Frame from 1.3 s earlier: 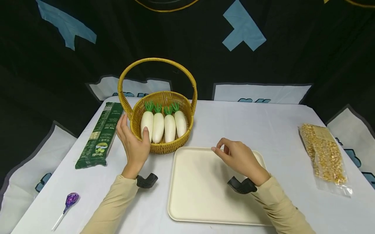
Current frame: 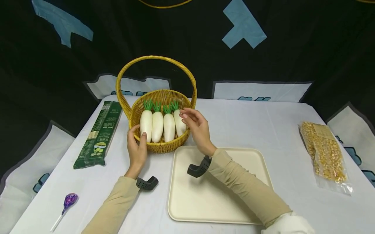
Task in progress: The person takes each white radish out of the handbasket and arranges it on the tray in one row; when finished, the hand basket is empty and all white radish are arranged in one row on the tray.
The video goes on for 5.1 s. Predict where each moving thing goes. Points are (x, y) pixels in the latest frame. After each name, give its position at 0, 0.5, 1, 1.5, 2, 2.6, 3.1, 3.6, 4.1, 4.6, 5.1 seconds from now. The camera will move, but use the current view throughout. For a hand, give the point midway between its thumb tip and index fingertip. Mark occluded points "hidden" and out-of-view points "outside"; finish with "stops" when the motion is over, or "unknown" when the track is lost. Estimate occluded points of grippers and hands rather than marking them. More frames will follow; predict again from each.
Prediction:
white radish with green top: (179, 122) (179, 122) (179, 122) (179, 122) (175, 123) (168, 119) (168, 129) (178, 172) (180, 184) (177, 187) (178, 187)
right hand: (179, 113) (169, 97) (167, 107) (165, 113) (165, 115) (160, 111) (161, 123) (168, 166) (168, 178) (165, 176) (166, 174)

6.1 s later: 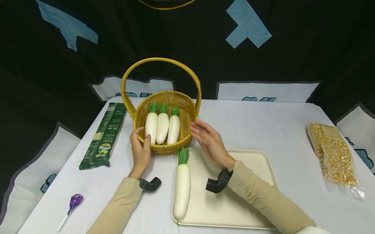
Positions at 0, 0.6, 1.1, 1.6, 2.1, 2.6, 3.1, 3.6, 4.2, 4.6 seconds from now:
white radish with green top: (173, 129) (173, 129) (173, 129) (173, 129) (170, 127) (164, 120) (167, 128) (209, 167) (212, 185) (212, 186)
right hand: (192, 126) (178, 98) (174, 112) (170, 119) (166, 116) (161, 112) (168, 121) (204, 158) (204, 173) (202, 175)

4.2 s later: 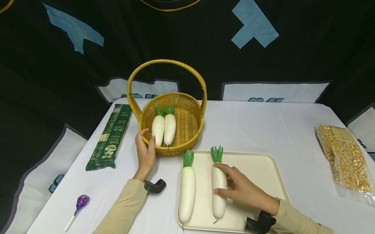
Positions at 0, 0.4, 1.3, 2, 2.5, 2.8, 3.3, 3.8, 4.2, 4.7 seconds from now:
right hand: (209, 176) (208, 177) (211, 177) (215, 177) (210, 178) (215, 170) (215, 147) (184, 107) (176, 100) (174, 108)

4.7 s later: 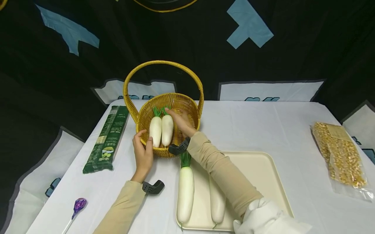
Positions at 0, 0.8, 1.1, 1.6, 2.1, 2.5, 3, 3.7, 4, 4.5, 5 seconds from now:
white radish with green top: (168, 129) (168, 129) (167, 129) (162, 124) (170, 121) (216, 135) (254, 171) (248, 190) (248, 190) (247, 182) (247, 182)
right hand: (171, 109) (166, 122) (163, 122) (158, 119) (168, 117) (212, 134) (249, 169) (242, 186) (242, 184) (251, 172) (248, 159)

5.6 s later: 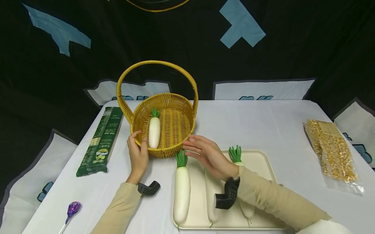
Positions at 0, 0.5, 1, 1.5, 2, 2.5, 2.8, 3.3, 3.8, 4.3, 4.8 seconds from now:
white radish with green top: (154, 132) (154, 132) (154, 132) (154, 132) (155, 131) (155, 132) (153, 132) (155, 123) (175, 129) (248, 161) (277, 187)
right hand: (185, 138) (168, 108) (159, 109) (155, 123) (149, 128) (146, 132) (146, 131) (150, 119) (172, 128) (245, 163) (270, 187)

